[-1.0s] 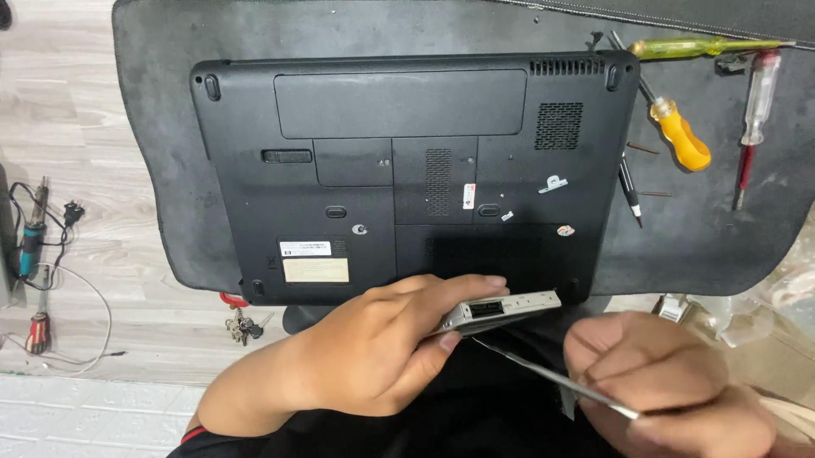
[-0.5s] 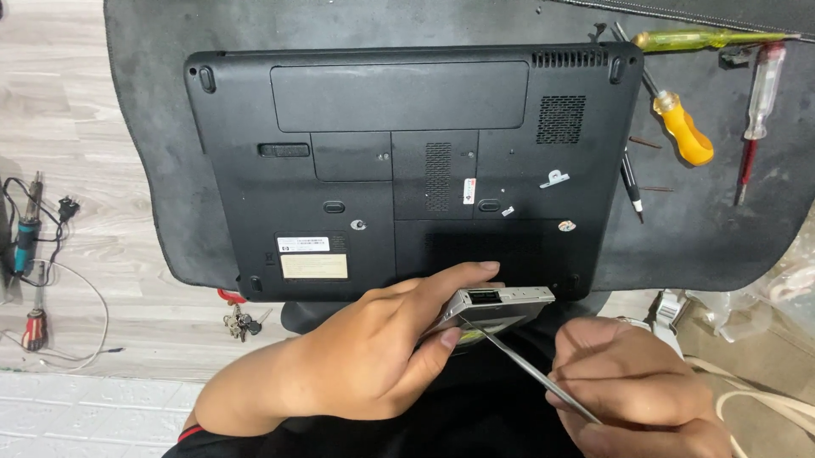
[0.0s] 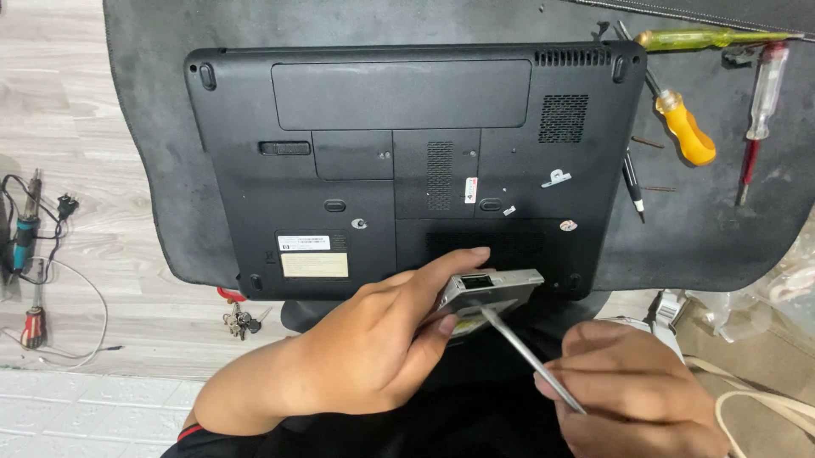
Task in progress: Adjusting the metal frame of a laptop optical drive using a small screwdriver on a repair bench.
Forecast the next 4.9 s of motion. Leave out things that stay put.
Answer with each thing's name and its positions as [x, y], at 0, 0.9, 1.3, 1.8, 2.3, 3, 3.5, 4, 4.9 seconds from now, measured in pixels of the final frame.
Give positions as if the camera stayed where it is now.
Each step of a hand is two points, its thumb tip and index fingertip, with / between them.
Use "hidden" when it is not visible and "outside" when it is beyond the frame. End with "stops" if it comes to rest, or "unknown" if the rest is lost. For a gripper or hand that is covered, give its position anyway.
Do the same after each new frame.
silver laptop optical drive: [485, 303] [470, 293] [469, 292] [465, 290] [462, 285] [461, 288] [454, 303] [471, 296] [491, 311]
thin metal pry tool: [554, 382] [548, 381] [573, 368] [567, 365] [564, 371] [553, 384] [655, 371] [670, 327] [632, 309]
left hand: [448, 320]/[479, 249] [436, 309]/[459, 234] [435, 307]/[457, 233] [432, 305]/[450, 231] [428, 309]/[448, 235] [426, 310]/[446, 238] [421, 305]/[437, 230] [439, 289]/[454, 223] [470, 311]/[481, 243]
right hand: [587, 388]/[564, 369] [600, 450]/[581, 403] outside/[630, 401] [624, 426]/[611, 393] [617, 405]/[608, 381] [575, 424]/[582, 395] [731, 435]/[734, 399] [674, 348]/[698, 316] [563, 323]/[543, 310]

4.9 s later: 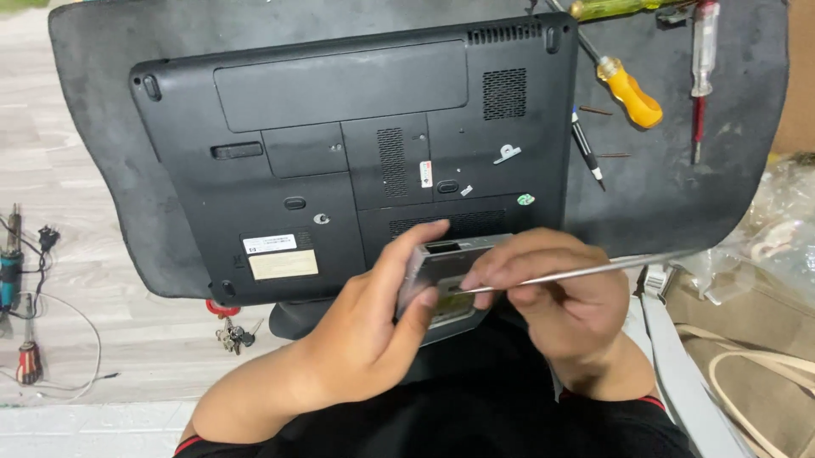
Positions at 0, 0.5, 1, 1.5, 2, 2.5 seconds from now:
silver laptop optical drive: [452, 290] [463, 293] [461, 291] [461, 294] [447, 319] [448, 354]
thin metal pry tool: [579, 271] [575, 329] [601, 335] [587, 349] [567, 339] [681, 134]
left hand: [430, 292]/[437, 225] [439, 311]/[444, 238] [438, 313]/[443, 240] [439, 317]/[443, 240] [431, 309]/[439, 224] [409, 331]/[443, 267]
right hand: [516, 293]/[498, 282] [499, 318]/[517, 311] [496, 320]/[512, 312] [492, 326]/[509, 319] [471, 295]/[483, 319] [678, 161]/[677, 136]

